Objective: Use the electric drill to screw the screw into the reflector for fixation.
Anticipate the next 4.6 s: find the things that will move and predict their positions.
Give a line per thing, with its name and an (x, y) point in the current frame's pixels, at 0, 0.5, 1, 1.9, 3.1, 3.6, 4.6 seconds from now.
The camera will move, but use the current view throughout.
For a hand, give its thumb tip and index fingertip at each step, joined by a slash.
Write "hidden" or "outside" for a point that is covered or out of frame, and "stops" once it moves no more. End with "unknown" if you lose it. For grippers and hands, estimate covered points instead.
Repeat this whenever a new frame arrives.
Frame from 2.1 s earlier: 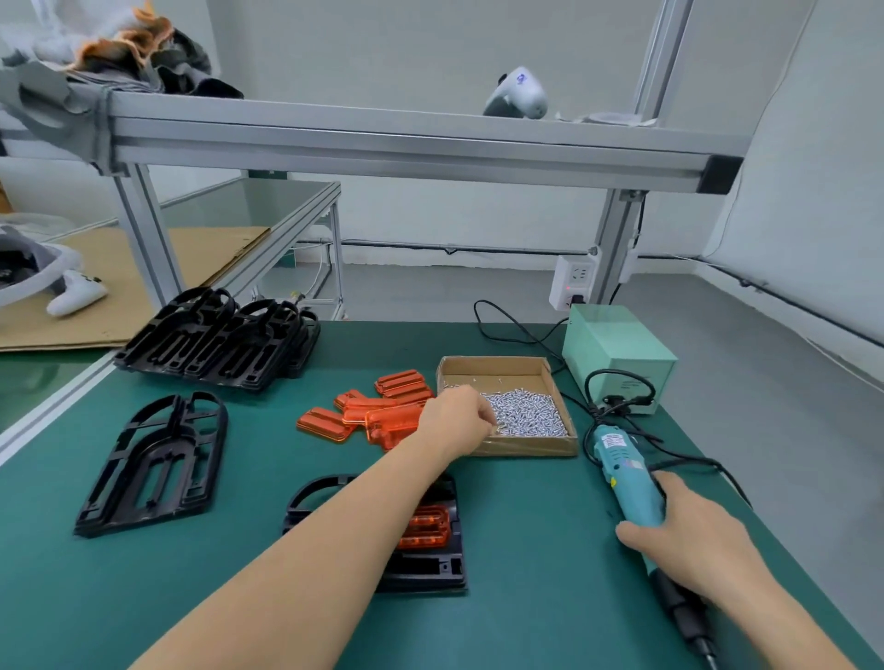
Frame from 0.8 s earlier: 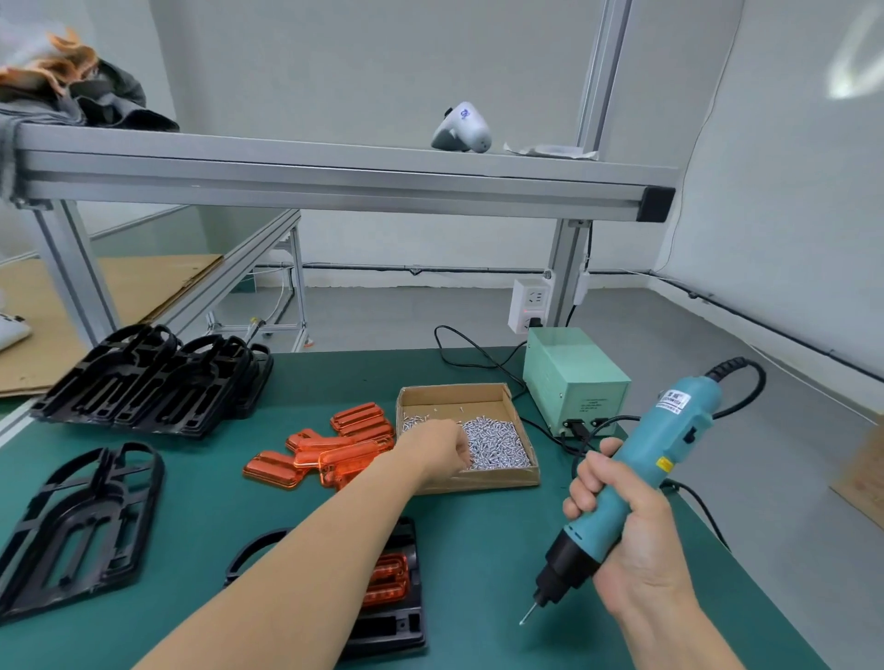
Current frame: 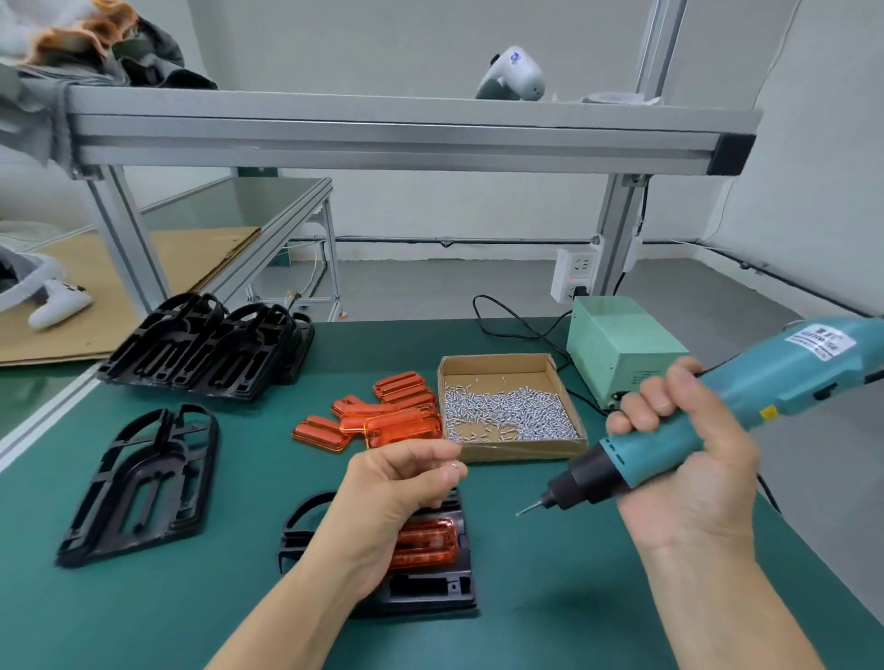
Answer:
teal electric screwdriver: (711, 414) (667, 398) (663, 410) (626, 395) (511, 383) (480, 386) (478, 395)
small silver screw: (460, 463) (467, 492) (466, 495) (449, 497) (434, 537) (429, 543) (429, 550)
left hand: (465, 481)/(466, 457) (461, 509)/(470, 489) (461, 511)/(469, 491) (451, 521)/(451, 488) (448, 601)/(459, 536) stops
right hand: (661, 373)/(687, 379) (611, 358)/(641, 366) (599, 378)/(629, 375) (560, 371)/(587, 367) (446, 402)/(462, 387) (416, 413)/(432, 382) (420, 435)/(428, 413)

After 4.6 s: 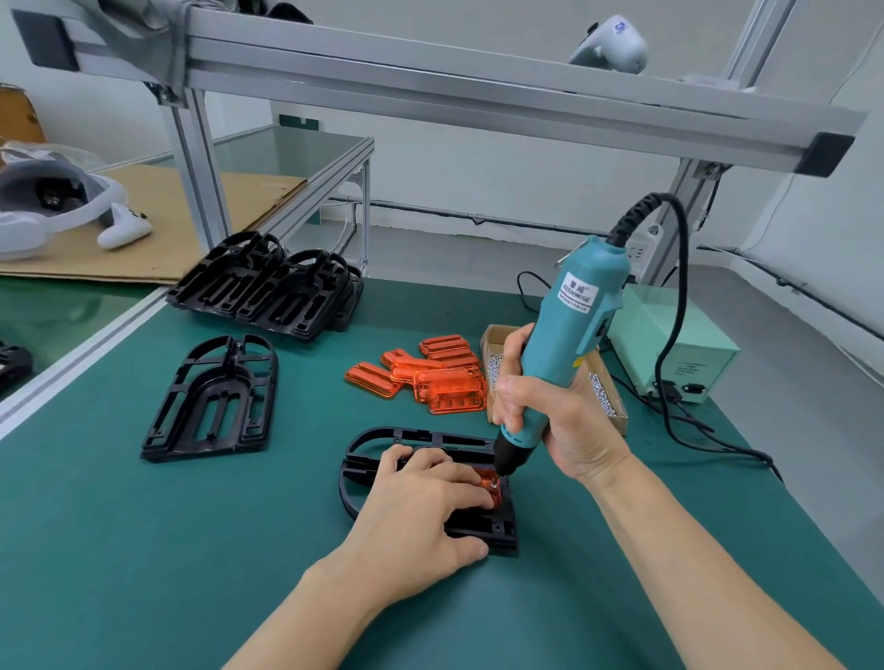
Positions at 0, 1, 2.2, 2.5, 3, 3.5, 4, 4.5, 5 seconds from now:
teal electric screwdriver: (555, 352) (728, 350) (725, 371) (716, 367) (726, 357) (695, 341) (677, 339) (670, 347) (658, 356)
small silver screw: hidden hidden hidden (530, 372) (511, 359) (472, 420) (455, 426) stops
left hand: (495, 536)/(506, 487) (510, 440)/(511, 439) (519, 372)/(526, 381) (533, 377)/(530, 369) (500, 365)/(513, 359) (461, 401)/(462, 421) (453, 409)/(456, 428) (450, 406)/(453, 421) (451, 407)/(450, 423)
right hand: (495, 382)/(504, 364) (651, 326)/(681, 326) (648, 350)/(677, 350) (638, 346)/(669, 346) (647, 331)/(678, 332) (610, 311)/(641, 307) (589, 311)/(620, 309) (583, 323)/(609, 318) (575, 327)/(602, 323)

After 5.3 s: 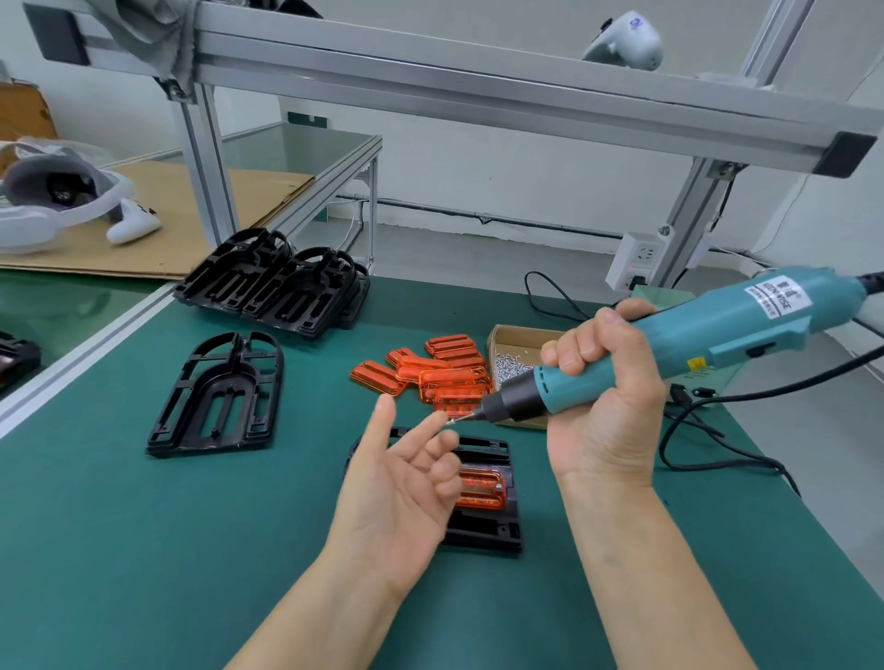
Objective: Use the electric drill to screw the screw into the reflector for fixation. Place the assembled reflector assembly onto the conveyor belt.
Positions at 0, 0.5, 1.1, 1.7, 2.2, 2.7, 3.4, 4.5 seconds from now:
teal electric screwdriver: (670, 345) (563, 342) (507, 337) (476, 333) (478, 341) (551, 338) (735, 437) (702, 502)
small silver screw: (450, 421) (447, 468) (433, 474) (429, 473) (428, 477) hidden hidden hidden
left hand: (394, 393)/(450, 411) (455, 533)/(439, 439) (450, 530)/(418, 408) (451, 531)/(419, 410) (452, 531)/(421, 417) (451, 528)/(423, 421) (450, 523)/(422, 413) (452, 515)/(424, 410)
right hand: (586, 317)/(615, 315) (499, 342)/(519, 327) (454, 352)/(470, 336) (431, 355)/(442, 332) (423, 375)/(441, 368) (488, 337)/(509, 331) (708, 384)/(714, 413) (632, 430)/(684, 435)

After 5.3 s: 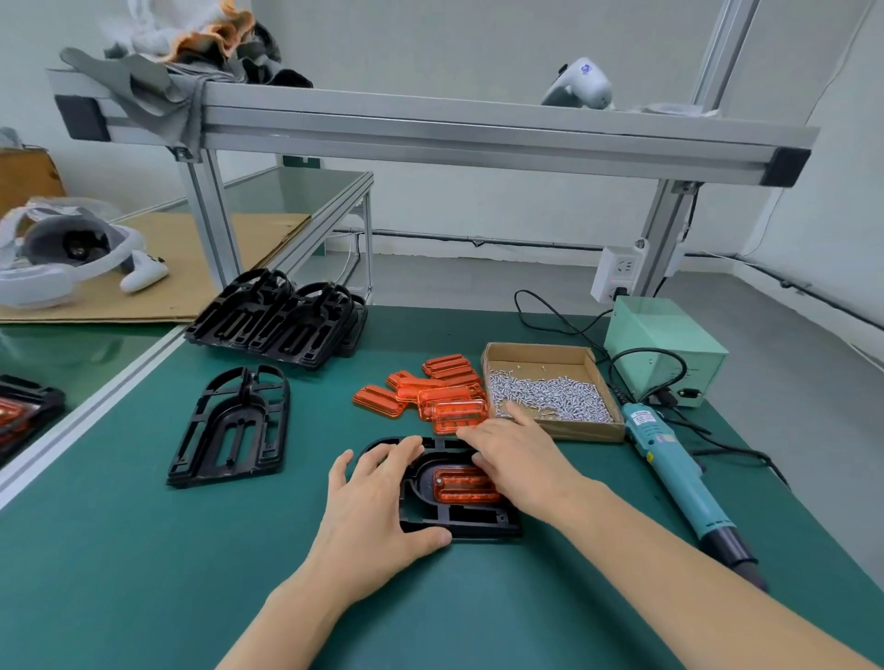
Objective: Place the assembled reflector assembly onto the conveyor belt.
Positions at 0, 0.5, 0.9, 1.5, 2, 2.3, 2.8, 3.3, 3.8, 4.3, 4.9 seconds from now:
black base with orange reflector: (442, 488) (441, 490) (434, 489) (406, 451) (298, 439) (200, 441) outside outside outside outside outside
left hand: (454, 524)/(423, 428) (452, 532)/(433, 436) (435, 536)/(426, 443) (366, 485)/(351, 424) (295, 456)/(217, 402) (182, 463)/(75, 414) outside outside outside outside outside
right hand: (470, 447)/(451, 426) (464, 444)/(453, 428) (449, 449)/(442, 425) (437, 432)/(424, 414) (337, 435)/(338, 401) (242, 430)/(250, 388) (61, 431)/(56, 424) outside outside outside outside

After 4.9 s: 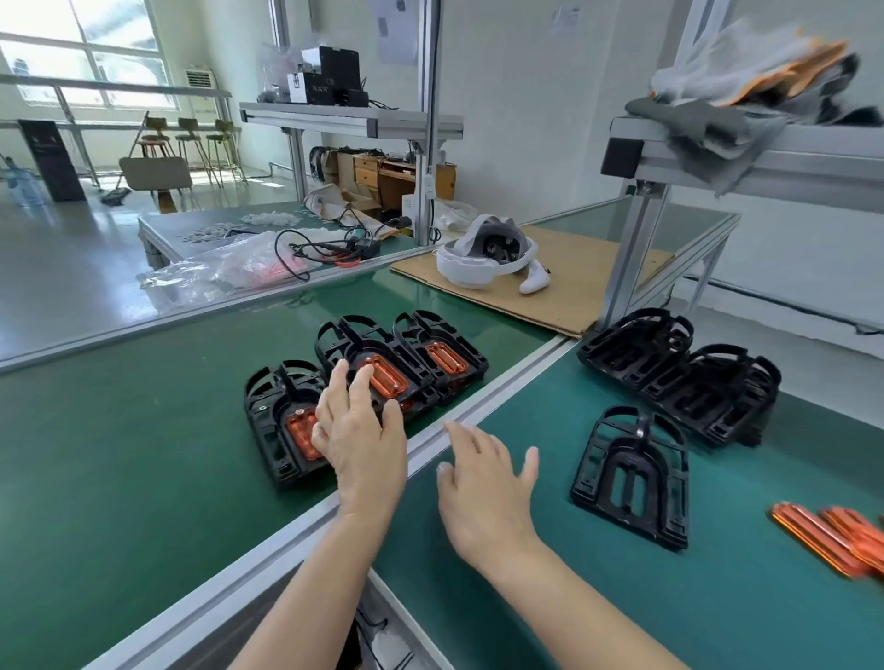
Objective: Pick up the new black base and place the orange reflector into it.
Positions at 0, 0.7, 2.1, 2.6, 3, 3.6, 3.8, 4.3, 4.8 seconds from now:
black plastic base: (634, 474) (639, 467) outside outside outside outside outside outside outside
left hand: (386, 400)/(367, 363) (611, 453)/(583, 415) outside/(793, 520) outside/(843, 556) outside/(865, 581) outside/(831, 606) outside/(860, 603) outside outside
right hand: (451, 451)/(449, 405) (660, 492)/(683, 449) outside outside outside outside outside outside outside

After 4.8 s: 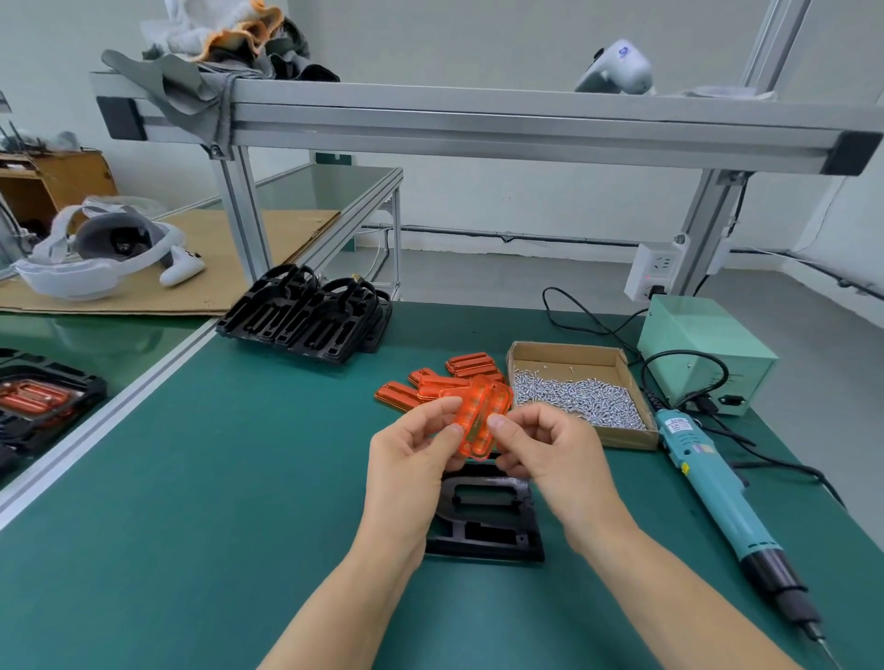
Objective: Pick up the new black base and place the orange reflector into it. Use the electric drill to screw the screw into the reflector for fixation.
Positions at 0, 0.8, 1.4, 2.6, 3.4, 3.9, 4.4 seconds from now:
teal electric screwdriver: (725, 504) (725, 504) (725, 504) (725, 504) (723, 503) (750, 463) (767, 413)
orange reflector: (479, 420) (476, 458) (495, 483) (483, 498) (487, 505) stops
left hand: (461, 428)/(470, 402) (457, 438)/(474, 435) (470, 506)/(479, 437) (484, 494)/(496, 456) (544, 416)/(552, 414) (553, 417)/(558, 418) (551, 405)/(548, 408)
right hand: (487, 420)/(494, 433) (492, 484)/(486, 423) (513, 508)/(509, 461) (494, 508)/(493, 464) (687, 505)/(724, 467) (690, 480)/(700, 452) (693, 404)/(720, 386)

